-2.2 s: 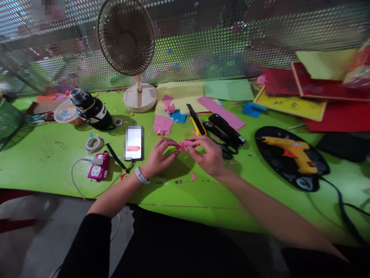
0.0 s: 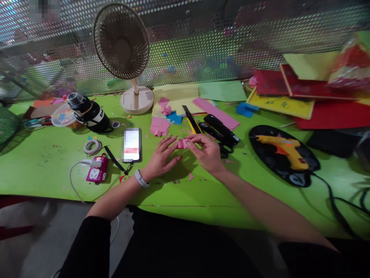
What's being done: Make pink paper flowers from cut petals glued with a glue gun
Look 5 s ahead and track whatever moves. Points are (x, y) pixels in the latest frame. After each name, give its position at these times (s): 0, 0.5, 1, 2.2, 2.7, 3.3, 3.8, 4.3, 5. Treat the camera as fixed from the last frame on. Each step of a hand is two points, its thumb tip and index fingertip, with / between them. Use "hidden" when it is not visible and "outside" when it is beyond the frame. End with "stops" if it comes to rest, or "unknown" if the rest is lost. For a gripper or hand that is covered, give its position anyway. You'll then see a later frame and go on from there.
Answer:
pink paper flower, cupped petals: (183, 144) (179, 150) (180, 149) (179, 150) (180, 150) (179, 152) (178, 150) (179, 148) (177, 156)
left hand: (179, 159)/(183, 142) (177, 155)/(178, 150) (179, 157)/(177, 148) (179, 157)/(176, 149) (179, 158)/(176, 149) (180, 160)/(176, 152) (177, 155)/(178, 152) (174, 151)/(176, 148) (176, 156)/(176, 156)
right hand: (187, 142)/(188, 144) (183, 147)/(184, 148) (184, 146)/(185, 147) (183, 147)/(184, 148) (184, 147)/(185, 148) (181, 150)/(182, 150) (182, 149)/(182, 150) (179, 153)/(179, 149) (180, 156)/(180, 155)

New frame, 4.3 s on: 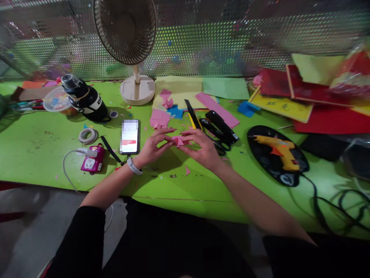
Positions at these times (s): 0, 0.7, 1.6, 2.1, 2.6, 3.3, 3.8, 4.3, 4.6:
pink paper flower, cupped petals: (179, 141) (176, 150) (183, 179) (175, 148) (175, 148) (176, 145) (179, 146) (178, 140) (179, 144)
left hand: (174, 145)/(175, 142) (175, 150)/(175, 149) (185, 177)/(192, 171) (175, 143)/(172, 144) (176, 144)/(174, 145) (169, 136)/(174, 135) (172, 143)/(175, 139) (170, 139)/(172, 137) (173, 144)/(173, 143)
right hand: (179, 147)/(179, 143) (179, 150)/(179, 149) (175, 177)/(174, 174) (177, 145)/(175, 141) (174, 151)/(174, 153) (178, 145)/(176, 147) (178, 143)/(177, 146) (187, 136)/(179, 139) (176, 147)/(174, 144)

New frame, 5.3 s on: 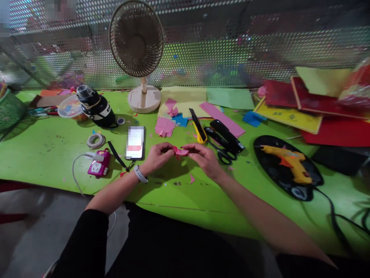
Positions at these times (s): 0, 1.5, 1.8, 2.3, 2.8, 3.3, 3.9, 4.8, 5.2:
pink paper flower, cupped petals: (181, 152) (186, 147) (183, 152) (180, 153) (186, 139) (191, 91) stops
pink paper flower, spread petals: (172, 111) (172, 111) (172, 111) (172, 111) (172, 111) (172, 111) (171, 135) (180, 146) (179, 146)
left hand: (174, 151)/(176, 153) (179, 151)/(180, 153) (179, 153)/(180, 153) (173, 154)/(175, 155) (177, 155)/(178, 155) (179, 161)/(181, 162) (169, 138)/(167, 129) (177, 152)/(177, 149) (176, 150)/(177, 148)
right hand: (187, 154)/(182, 150) (186, 148)/(185, 146) (184, 154)/(180, 150) (181, 155)/(176, 152) (193, 143)/(188, 142) (180, 105)/(182, 108) (177, 138)/(177, 138) (186, 154)/(179, 151) (183, 153)/(179, 151)

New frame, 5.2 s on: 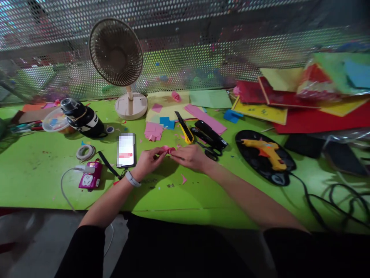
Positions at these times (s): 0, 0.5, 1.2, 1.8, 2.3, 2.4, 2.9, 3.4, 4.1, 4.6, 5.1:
pink paper flower, cupped petals: (176, 97) (176, 97) (176, 97) (176, 97) (176, 97) (176, 97) (166, 129) (159, 148) stops
long pink paper strip: (206, 120) (206, 120) (206, 120) (206, 120) (206, 120) (206, 120) (206, 120) (197, 118) (167, 169) (167, 162) (171, 156)
left hand: (166, 155)/(167, 152) (166, 155)/(165, 158) (167, 156)/(166, 158) (169, 158)/(167, 160) (170, 160)/(167, 164) (169, 160)/(166, 164) (170, 162)/(167, 165) (170, 162)/(168, 164) (164, 149)/(169, 151) (168, 153)/(171, 158) (174, 159)/(178, 162)
right hand: (173, 157)/(169, 155) (186, 134)/(184, 136) (208, 125)/(211, 124) (207, 122)/(213, 122) (186, 100)/(190, 93) (175, 101)/(178, 88) (183, 112)/(179, 104) (194, 123)/(197, 118) (172, 158)/(172, 163) (178, 172)/(174, 175) (176, 167)/(181, 171)

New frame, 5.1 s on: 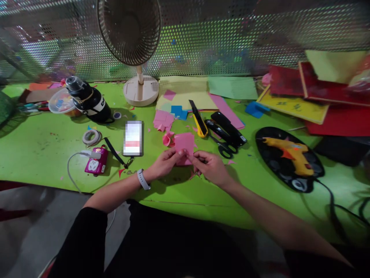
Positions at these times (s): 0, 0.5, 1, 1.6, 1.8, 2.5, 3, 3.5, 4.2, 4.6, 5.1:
long pink paper strip: (184, 148) (197, 161) (199, 160) (199, 161) (200, 160) (201, 160) (199, 159) (187, 140) (192, 140) (189, 143) (186, 142)
left hand: (185, 152)/(188, 155) (193, 161)/(189, 171) (193, 160)/(189, 169) (194, 162)/(189, 170) (198, 170)/(194, 169) (199, 174)/(195, 172) (197, 170)/(194, 169) (188, 153)/(186, 150) (190, 159)/(187, 145) (191, 161)/(188, 147) (189, 161)/(186, 145)
right hand: (186, 161)/(191, 164) (194, 152)/(196, 138) (197, 151)/(191, 142) (200, 149)/(192, 146) (202, 148)/(195, 145) (204, 148)/(197, 142) (211, 143)/(206, 140) (187, 158)/(190, 165) (193, 159)/(196, 166) stops

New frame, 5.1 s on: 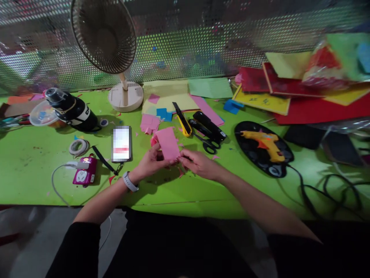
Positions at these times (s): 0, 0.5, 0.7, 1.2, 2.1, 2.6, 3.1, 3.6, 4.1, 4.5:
long pink paper strip: (168, 144) (180, 133) (171, 143) (164, 146) (158, 142) (156, 140) (157, 141) (161, 143) (160, 143) (163, 145)
yellow and black utility knife: (182, 120) (182, 120) (182, 120) (182, 120) (188, 130) (202, 142) (199, 147) (195, 150) (197, 151) (196, 153)
left hand: (175, 162)/(172, 146) (168, 153)/(165, 140) (167, 149)/(167, 146) (158, 141)/(159, 143) (154, 138)/(154, 141) (151, 135)/(153, 136) (153, 136)/(152, 140) (157, 138)/(156, 142) stops
right hand: (178, 160)/(181, 165) (185, 152)/(189, 159) (179, 159)/(182, 164) (178, 157)/(179, 162) (197, 140)/(197, 132) (213, 151)/(210, 136) (208, 154)/(203, 143) (203, 158)/(197, 147) (205, 157)/(199, 148) (205, 159)/(197, 150)

